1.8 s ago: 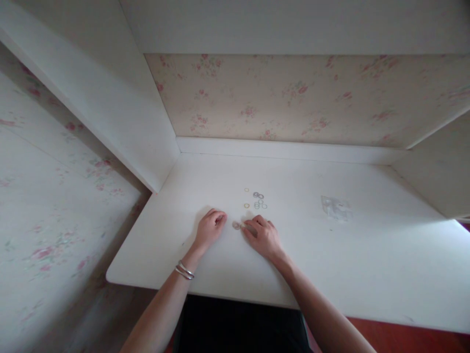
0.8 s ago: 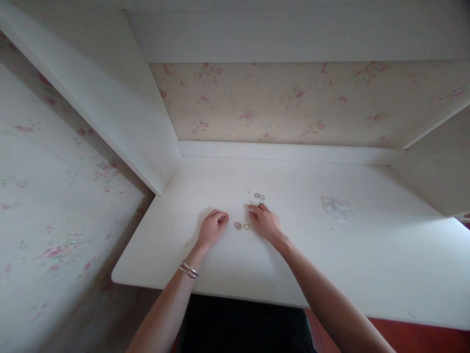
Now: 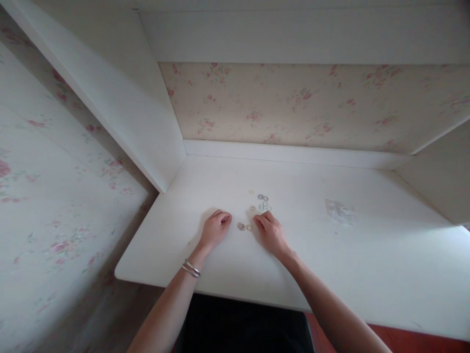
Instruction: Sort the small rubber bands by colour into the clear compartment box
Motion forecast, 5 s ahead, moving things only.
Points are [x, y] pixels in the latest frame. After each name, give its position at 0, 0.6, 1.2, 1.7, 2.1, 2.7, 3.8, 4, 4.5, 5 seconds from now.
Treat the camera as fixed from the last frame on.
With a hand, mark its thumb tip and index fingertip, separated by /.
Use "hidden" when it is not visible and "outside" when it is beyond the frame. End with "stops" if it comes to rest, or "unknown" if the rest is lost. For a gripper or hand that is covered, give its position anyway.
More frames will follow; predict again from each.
yellow rubber band: [254, 218] [249, 227] [252, 227] [252, 227] hidden hidden hidden hidden hidden hidden
yellow rubber band: [252, 208] [252, 208] [253, 209] [252, 219] [252, 226] [249, 227] [249, 227] hidden hidden hidden
yellow rubber band: [251, 192] [251, 192] [251, 192] [251, 192] [251, 192] [251, 192] [256, 218] [253, 226] [248, 228] [248, 228]
left hand: [230, 218]/[232, 219] [232, 218]/[234, 219] [253, 211]/[254, 212] [253, 220]/[253, 222] [252, 227]/[250, 235] [229, 215]/[230, 215] [229, 217]/[232, 219] stops
right hand: [257, 220]/[253, 220] [256, 232]/[250, 229] [268, 222]/[262, 222] [267, 222]/[262, 223] [267, 223]/[261, 224] [262, 216]/[257, 216] [259, 219]/[258, 221] [256, 226]/[254, 228] [250, 231]/[250, 232] [251, 231]/[250, 233]

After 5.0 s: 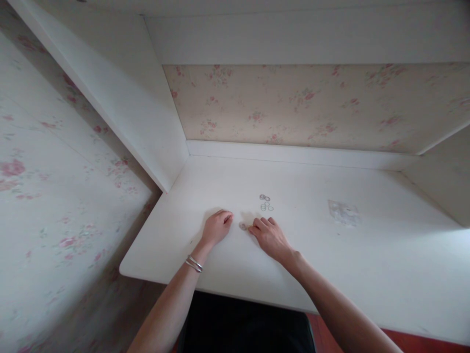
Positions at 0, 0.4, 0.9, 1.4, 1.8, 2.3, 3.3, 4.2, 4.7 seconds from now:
green rubber band: hidden hidden hidden hidden [264, 207] [264, 207] [265, 210] [255, 227] [255, 227]
right hand: [253, 231]/[252, 233] [256, 231]/[254, 231] [255, 231]/[254, 232] [252, 229]/[252, 232] [254, 232]/[252, 226] [269, 218]/[266, 214] [265, 214]/[265, 216] [270, 216]/[267, 217] [273, 214]/[270, 216]

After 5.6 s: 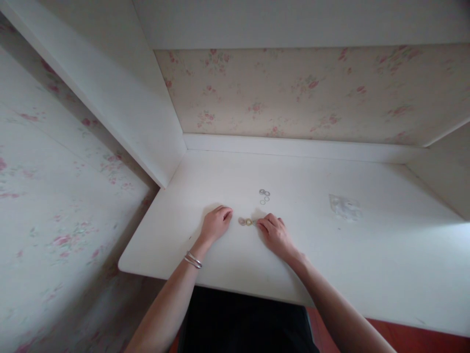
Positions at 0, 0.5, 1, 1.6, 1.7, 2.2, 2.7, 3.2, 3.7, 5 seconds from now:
green rubber band: [262, 202] [262, 202] [262, 203] [262, 208] [262, 211] [256, 223] stops
light blue rubber band: [267, 199] [267, 199] [267, 199] [267, 199] [267, 199] [267, 199] [267, 199] [268, 200] [267, 200] [263, 224]
left hand: [230, 214]/[233, 215] [232, 208]/[234, 209] [262, 204]/[263, 204] [261, 208]/[261, 211] [261, 211]/[261, 214] [255, 224]/[258, 228] [247, 213]/[247, 215] [226, 221]/[227, 222] [227, 222]/[229, 224] [246, 208]/[247, 209]
right hand: [260, 225]/[257, 225] [266, 225]/[262, 225] [274, 226]/[270, 226] [276, 224]/[271, 225] [276, 224]/[270, 225] [275, 224]/[270, 225] [274, 225]/[269, 225] [271, 205]/[268, 201] [269, 202]/[267, 205] [278, 224]/[274, 225]

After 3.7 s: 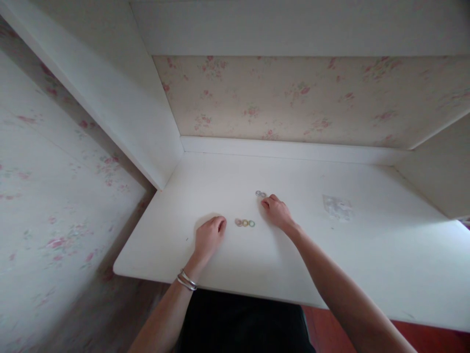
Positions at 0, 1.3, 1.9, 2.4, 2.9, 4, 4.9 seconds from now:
light blue rubber band: [263, 201] [259, 224] [259, 224] [259, 224] hidden hidden hidden
dark blue rubber band: [258, 193] [258, 193] [259, 192] [258, 196] [259, 222] stops
pink rubber band: hidden hidden hidden hidden hidden [266, 200] [259, 206]
left hand: [224, 223]/[226, 225] [242, 209]/[244, 209] [259, 198]/[260, 196] [257, 199]/[257, 201] [260, 220]/[260, 224] [231, 212]/[233, 213] [230, 213]/[232, 214]
right hand: [264, 203]/[263, 206] [273, 224]/[269, 225] [274, 223]/[269, 224] [274, 224]/[269, 225] [273, 224]/[268, 225] [268, 204]/[264, 201] [261, 209]/[258, 209]

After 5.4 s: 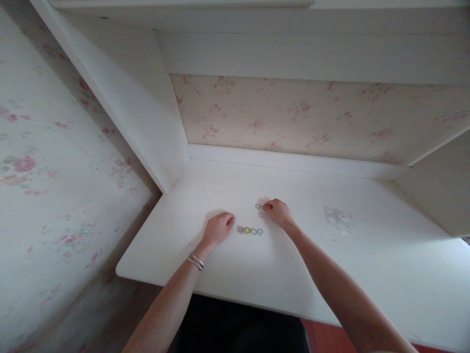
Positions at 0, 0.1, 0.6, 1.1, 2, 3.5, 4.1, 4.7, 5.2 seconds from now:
teal rubber band: [263, 207] [263, 207] [265, 224] [260, 231] [260, 232] [260, 232] [260, 232] hidden hidden
pink rubber band: [261, 215] [261, 215] [261, 215] [261, 215] hidden [270, 230] stops
dark grey rubber band: [258, 206] [258, 206] [258, 206] [258, 206] [259, 209] [263, 216] stops
grey-blue rubber band: hidden hidden hidden hidden hidden [260, 210] [261, 211] [263, 230] [262, 232]
left hand: [233, 219]/[235, 221] [233, 219]/[235, 221] [233, 219]/[235, 220] [233, 219]/[235, 220] [233, 219]/[235, 220] [246, 218]/[246, 219] [261, 213]/[260, 216] [261, 232]/[263, 236] [246, 225]/[247, 227]
right hand: [265, 206]/[264, 207] [266, 207]/[265, 209] [266, 221]/[265, 224] [265, 224]/[262, 228] [259, 209]/[259, 212] [274, 233]/[270, 233] [282, 228]/[277, 228] [280, 229]/[275, 230] [274, 233]/[269, 233]

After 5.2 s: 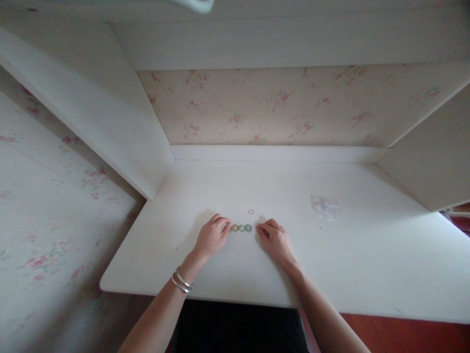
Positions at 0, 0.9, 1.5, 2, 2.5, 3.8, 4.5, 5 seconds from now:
clear compartment box: [325, 207] [325, 207] [325, 207] [325, 207] [325, 207] [269, 208] [236, 224] [236, 226]
clear plastic lid: hidden hidden hidden hidden hidden hidden [237, 222] [262, 214]
pink rubber band: [257, 227] [246, 229] hidden hidden hidden hidden hidden hidden
dark grey rubber band: [251, 212] [251, 212] [251, 212] [250, 222] [250, 230] hidden hidden hidden
left hand: [230, 224]/[231, 225] [216, 227]/[218, 229] [251, 212]/[251, 215] [250, 220]/[251, 224] [251, 229]/[251, 233] [241, 239]/[233, 213] [242, 237]/[232, 209] [245, 237]/[232, 208]

